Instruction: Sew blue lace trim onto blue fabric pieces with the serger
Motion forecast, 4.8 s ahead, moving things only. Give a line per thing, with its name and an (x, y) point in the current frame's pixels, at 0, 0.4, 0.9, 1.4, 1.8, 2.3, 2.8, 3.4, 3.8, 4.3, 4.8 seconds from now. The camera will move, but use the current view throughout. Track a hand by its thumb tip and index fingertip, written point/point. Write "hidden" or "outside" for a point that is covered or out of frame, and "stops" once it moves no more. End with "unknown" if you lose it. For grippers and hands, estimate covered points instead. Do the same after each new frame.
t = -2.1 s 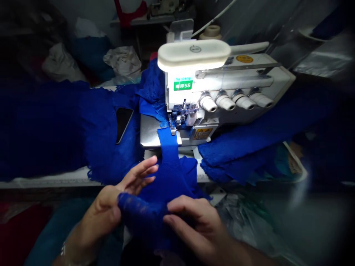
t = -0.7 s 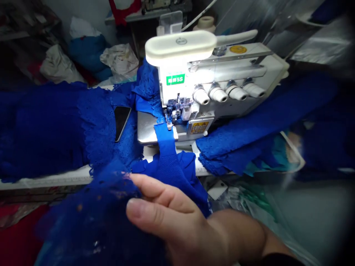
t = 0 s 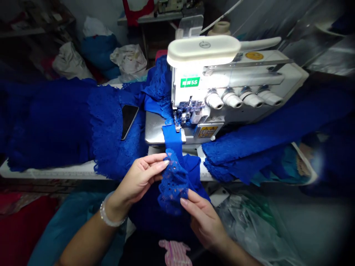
blue lace trim strip: (173, 185) (172, 175) (170, 156) (170, 155) (174, 155) (170, 154) (172, 153) (176, 154) (174, 162) (173, 141) (177, 144)
blue fabric garment piece: (189, 171) (189, 171) (189, 171) (189, 171) (189, 171) (175, 177) (163, 176) (173, 178) (167, 183) (178, 185) (167, 141)
left hand: (170, 162)/(172, 156) (176, 170)/(177, 166) (171, 127)/(172, 123) (166, 134)/(166, 130) (172, 131)/(172, 132) (171, 122)/(170, 124) (165, 134)/(176, 131) (169, 154)/(182, 144) (169, 155)/(181, 147) (166, 167)/(183, 161) (173, 176)/(187, 170)
right hand: (180, 199)/(168, 190) (175, 180)/(174, 182) (178, 151)/(179, 154) (177, 160)/(180, 168) (181, 158)/(184, 165) (178, 148)/(182, 156) (168, 168)/(176, 175) (177, 151)/(173, 150) (180, 186)/(175, 191) (179, 152)/(173, 150) (181, 155)/(172, 147)

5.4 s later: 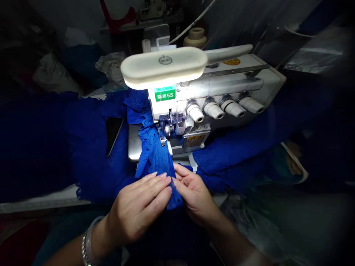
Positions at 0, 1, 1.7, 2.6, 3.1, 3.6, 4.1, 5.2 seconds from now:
blue lace trim strip: (162, 163) (160, 167) (162, 163) (161, 168) (163, 170) (160, 182) (161, 174) (155, 120)
blue fabric garment piece: (147, 155) (134, 150) (139, 142) (141, 141) (141, 140) (139, 136) (139, 135) (138, 109)
left hand: (155, 207)/(171, 193) outside/(173, 225) (158, 208)/(172, 196) (165, 221)/(173, 214) (166, 233)/(178, 230) (151, 161)/(157, 155) (152, 163)/(164, 159) (147, 96)/(146, 94)
right hand: (166, 178)/(157, 168) (163, 178)/(156, 161) (163, 182)/(159, 179) (172, 224)/(172, 205) (181, 230)/(169, 217) (183, 255)/(166, 241) (178, 232)/(165, 213) (168, 165)/(164, 165)

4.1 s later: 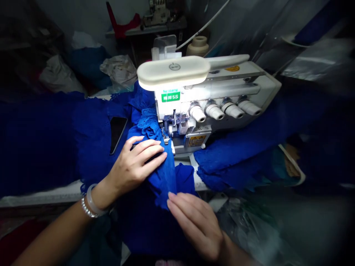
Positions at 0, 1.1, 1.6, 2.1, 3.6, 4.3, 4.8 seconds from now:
blue lace trim strip: (163, 171) (160, 121) (167, 124) (156, 121) stops
blue fabric garment piece: (144, 133) (144, 110) (158, 108) (149, 105) stops
black smartphone: (117, 132) (117, 132) (117, 132) (117, 132) (117, 132) (112, 136) (110, 136)
left hand: (156, 158)/(167, 156) (151, 97)/(151, 95) (153, 96)/(152, 93) (118, 99)/(116, 93) (90, 151)/(93, 148) (120, 151)/(100, 138) (115, 151)/(96, 144)
right hand: (180, 223)/(168, 205) (170, 163)/(166, 163) unknown

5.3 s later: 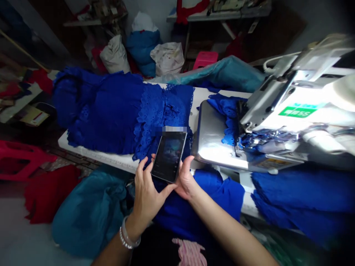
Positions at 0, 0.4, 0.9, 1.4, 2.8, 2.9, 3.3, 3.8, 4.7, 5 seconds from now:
black smartphone: (169, 155) (176, 177) (190, 192) (202, 207) (205, 202) (204, 202) (203, 202) (203, 202) (201, 201) (193, 197)
left hand: (175, 184)/(154, 163) (145, 208)/(147, 181) (144, 170)/(137, 166) (188, 220)/(195, 167) (174, 217)/(192, 181) (176, 217)/(193, 180) (176, 219)/(193, 175) (157, 213)/(182, 173) (155, 181)/(170, 175) (172, 191)/(192, 198)
right hand: (191, 151)/(158, 154) (213, 176)/(161, 177) (234, 195)/(175, 190) (258, 217)/(187, 205) (254, 207)/(192, 198) (252, 207)/(192, 198) (250, 207)/(190, 197) (251, 207)/(191, 199) (249, 206)/(188, 200) (239, 213)/(190, 185)

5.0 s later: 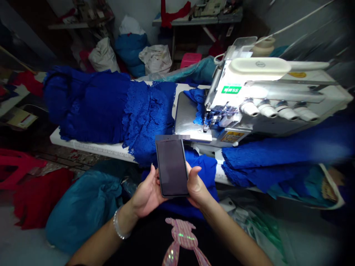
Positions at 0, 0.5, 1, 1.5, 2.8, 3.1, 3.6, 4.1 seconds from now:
black smartphone: (172, 167) (164, 169) (161, 171) (161, 171) (163, 166) stops
left hand: (154, 164)/(170, 167) (150, 166)/(172, 170) (147, 169)/(167, 170) (143, 167)/(165, 165) (144, 160)/(168, 160) (147, 160)/(171, 161) (146, 159)/(172, 160) (144, 160)/(170, 160)
right hand: (196, 163)/(168, 156) (176, 169)/(166, 158) (165, 169)/(164, 150) (156, 173)/(156, 155) (168, 197)/(168, 172) (170, 192)/(171, 168) (179, 202)/(177, 175) (176, 200)/(175, 173)

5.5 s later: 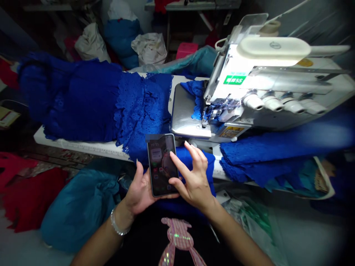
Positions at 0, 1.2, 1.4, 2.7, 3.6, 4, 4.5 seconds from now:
right hand: (170, 179)/(171, 155) (182, 193)/(178, 170) (186, 190)/(181, 168) (180, 194)/(175, 167) (175, 176)/(174, 150) (188, 182)/(183, 159) (182, 177)/(179, 155)

